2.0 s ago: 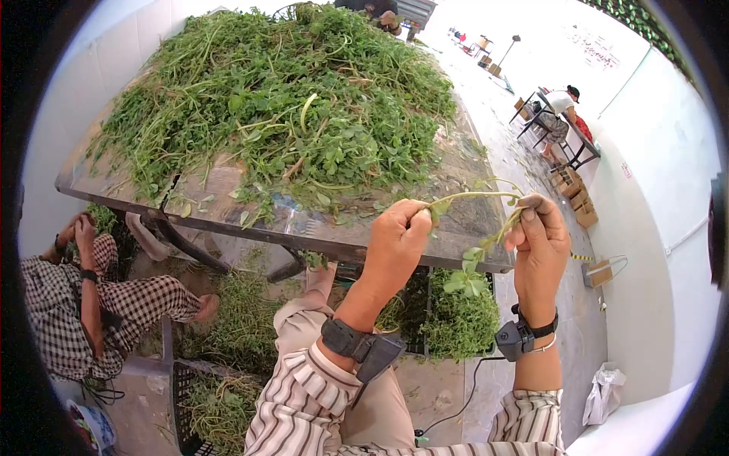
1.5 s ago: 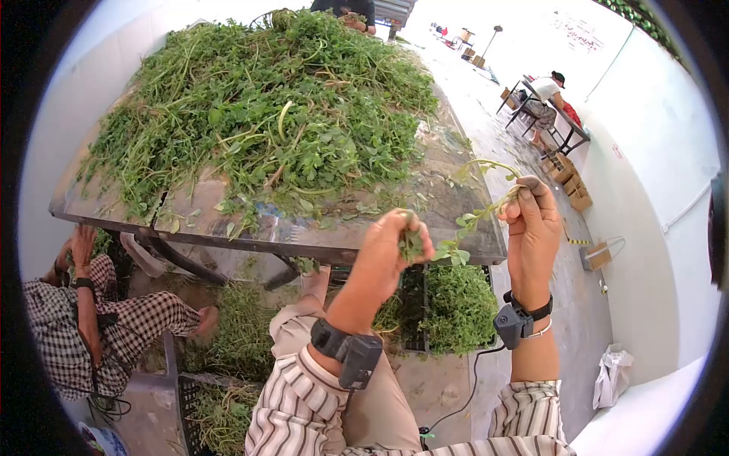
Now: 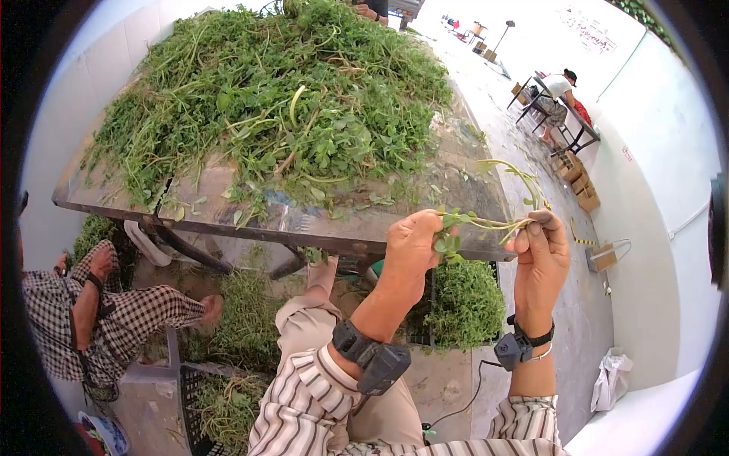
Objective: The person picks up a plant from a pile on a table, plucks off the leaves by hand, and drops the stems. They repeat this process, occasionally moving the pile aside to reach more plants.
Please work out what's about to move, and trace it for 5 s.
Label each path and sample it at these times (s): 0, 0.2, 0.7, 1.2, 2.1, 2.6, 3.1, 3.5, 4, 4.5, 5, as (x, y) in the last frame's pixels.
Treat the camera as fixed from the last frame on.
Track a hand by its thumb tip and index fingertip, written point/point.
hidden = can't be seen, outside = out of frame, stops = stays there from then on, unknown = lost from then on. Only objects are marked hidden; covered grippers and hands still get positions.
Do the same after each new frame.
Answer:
thin curved green plant stem: (515, 222) (520, 226) (574, 248) (464, 327) hidden hidden hidden hidden hidden hidden hidden
handful of plucked leaves: hidden hidden (387, 219) (397, 221) (471, 277) hidden hidden hidden hidden hidden hidden
small leafy tip: hidden hidden hidden hidden hidden hidden hidden hidden hidden (429, 194) (534, 222)
left hand: (438, 217)/(449, 223) (443, 221)/(453, 226) (373, 193)/(381, 201) (385, 196)/(396, 197) (471, 260)/(478, 273) (468, 247)/(471, 237) (410, 210)/(415, 201) (393, 204)/(400, 194) stops
right hand: (535, 223)/(532, 214) (541, 229)/(538, 218) (586, 256)/(588, 243) (472, 330)/(466, 320) (463, 280)/(449, 282) (512, 313)/(518, 304) (475, 198)/(465, 185) (426, 170)/(419, 167) (441, 173)/(432, 161) (444, 198)/(438, 188) (537, 236)/(534, 228)

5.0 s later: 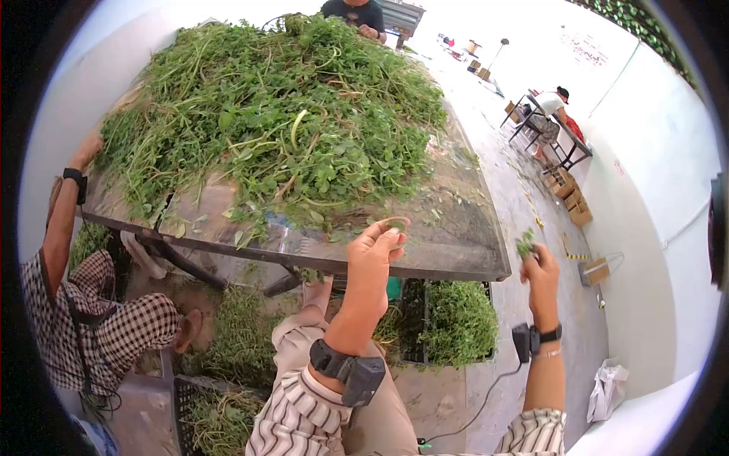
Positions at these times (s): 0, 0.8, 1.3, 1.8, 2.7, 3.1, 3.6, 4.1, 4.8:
short leafy sprig: hidden hidden hidden (451, 120) (431, 207) (424, 221) (425, 216) (457, 235) hidden
left hand: (393, 230)/(400, 221) (362, 222)/(367, 210) (340, 217)/(343, 205) (354, 219)/(358, 206) (425, 230)/(390, 185) (430, 241)/(428, 231) (414, 230)/(424, 231) (394, 233)/(403, 241) (374, 220)/(375, 213)
right hand: (528, 256)/(525, 249) (441, 147)/(433, 142) (350, 131)/(340, 112) (475, 101)/(469, 106) (449, 176)/(444, 185) (435, 193)/(431, 200) (446, 201)/(438, 209) (474, 230)/(466, 228) (435, 207)/(437, 211)

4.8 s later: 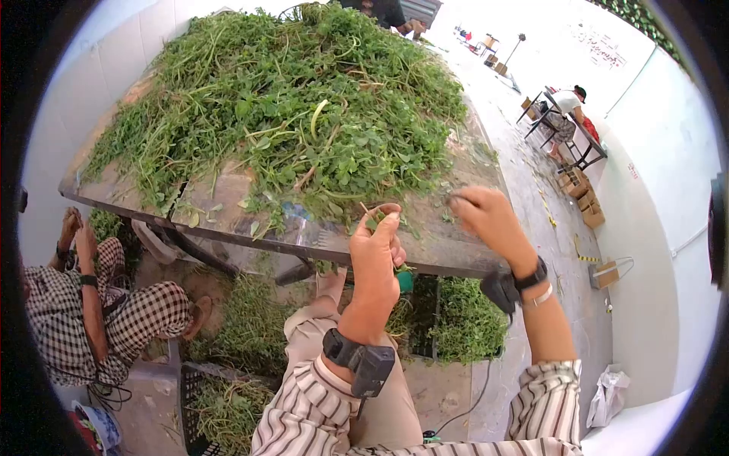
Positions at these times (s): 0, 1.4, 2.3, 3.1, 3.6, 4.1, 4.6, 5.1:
long green plant stem: hidden hidden (456, 175) (497, 211) (448, 232) (478, 238) (519, 235) (491, 296)
bunch of plucked leafy tips: (382, 222) (368, 222) (368, 224) (408, 245) (432, 260) (448, 266) (446, 265) (431, 253)
left hand: (395, 215)/(397, 209) (386, 212)/(386, 204) (384, 212)/(384, 205) (424, 227)/(430, 223) (453, 250)/(463, 256) (469, 269)/(476, 276) (465, 264)/(471, 274) (432, 233)/(443, 237)
right hand: (456, 205)/(458, 208) (444, 164)/(447, 160) (503, 204)/(500, 197) (548, 246)/(540, 241) (475, 298)/(474, 287) (485, 249)/(475, 252) (493, 255)/(488, 256) (481, 317)/(479, 323)

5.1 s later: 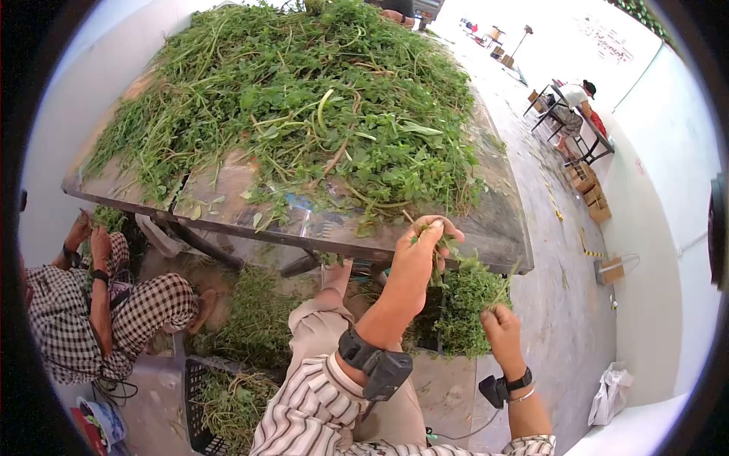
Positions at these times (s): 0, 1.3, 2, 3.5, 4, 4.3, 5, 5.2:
plant with thick brown stem: (336, 157) (318, 134) (474, 109) (493, 88) (487, 121) (494, 130) (400, 133) (345, 145)
bunch of plucked leafy tips: (439, 245) (362, 230) (379, 236) (398, 253) (401, 257) (400, 258) (396, 245) (390, 244)
left hand: (440, 225)/(451, 229) (332, 199)/(346, 200) (348, 200)/(362, 198) (390, 202)/(388, 195) (389, 204)/(391, 197) (391, 203)/(393, 196) (389, 187)/(386, 184) (375, 184)/(374, 183)
right hand: (488, 312)/(486, 318) (378, 149)/(349, 132) (514, 88)/(506, 85) (588, 111)/(578, 103) (564, 123)/(553, 120) (577, 129)/(567, 126) (476, 126)/(451, 131) (465, 145)/(449, 141)

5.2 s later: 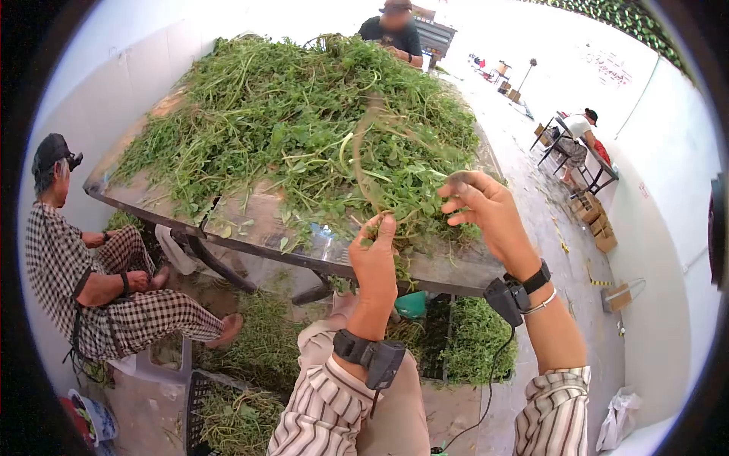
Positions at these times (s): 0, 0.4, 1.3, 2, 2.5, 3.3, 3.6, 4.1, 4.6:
plant with thick brown stem: (364, 182) (347, 202) (353, 205) (358, 164) (329, 209) (317, 219) (304, 220) (321, 208) (330, 206)
bunch of plucked leafy tips: (400, 268) (396, 264) (392, 264) (388, 272) (377, 255) (376, 258) (373, 255) (386, 267) (394, 274)
leafy green branch: hidden hidden hidden hidden hidden (444, 188) (498, 163) (460, 155) (425, 178)
left hand: (388, 216)/(388, 216) (386, 215)/(381, 216) (377, 211)/(382, 201) (380, 217)/(383, 203) (364, 211)/(356, 201) (347, 212)/(349, 212) (338, 221)/(343, 211) (362, 215)/(372, 215) (396, 220)/(390, 205)
right hand: (463, 183)/(450, 180) (442, 204)/(434, 191) (432, 196)/(430, 181) (424, 171)/(418, 172) (391, 216)/(393, 197) (456, 165)/(454, 166) (513, 151)/(508, 150) (480, 134)/(474, 131) (454, 150)/(449, 149)

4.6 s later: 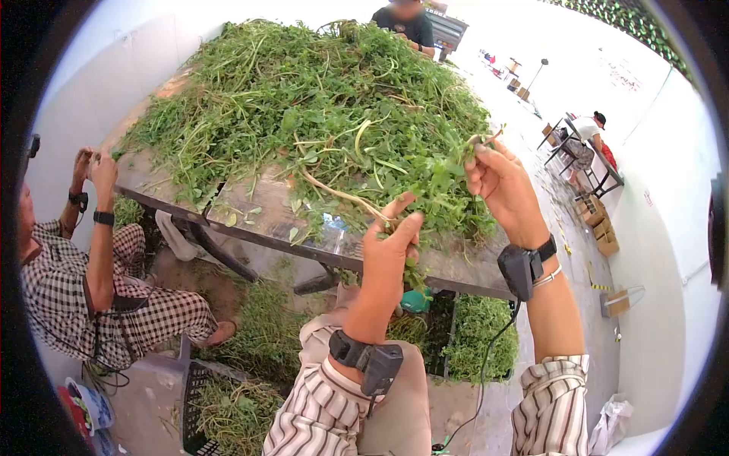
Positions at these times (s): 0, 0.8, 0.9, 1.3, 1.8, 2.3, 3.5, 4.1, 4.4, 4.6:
plant with thick brown stem: (347, 197) (336, 204) (338, 204) (335, 206) (352, 207) (359, 191) (405, 134) (373, 177) (376, 188) (373, 187)
bunch of plucked leafy tips: (412, 272) (411, 268) (411, 268) (409, 265) (414, 269) hidden (389, 259) (384, 230) (391, 228) (385, 233)
leafy green branch: (450, 173) (428, 205) (431, 205) (449, 191) (412, 191) hidden hidden hidden hidden hidden
left hand: (418, 216)/(411, 200) (395, 204)/(406, 207) (397, 205)/(407, 208) (391, 208)/(392, 198) (407, 214)/(413, 205) (414, 221)/(413, 217) (358, 210)/(373, 215) (399, 218)/(399, 213) (405, 222)/(402, 222) (407, 223)/(405, 223)
right hand: (482, 147)/(477, 145) (491, 171)/(489, 156) (477, 183)/(468, 172) (483, 182)/(477, 179) (410, 199)/(409, 192) (405, 201)/(403, 206) (445, 169)/(439, 192) (407, 210)/(408, 214) (406, 208)/(403, 205) (412, 208)/(403, 212)

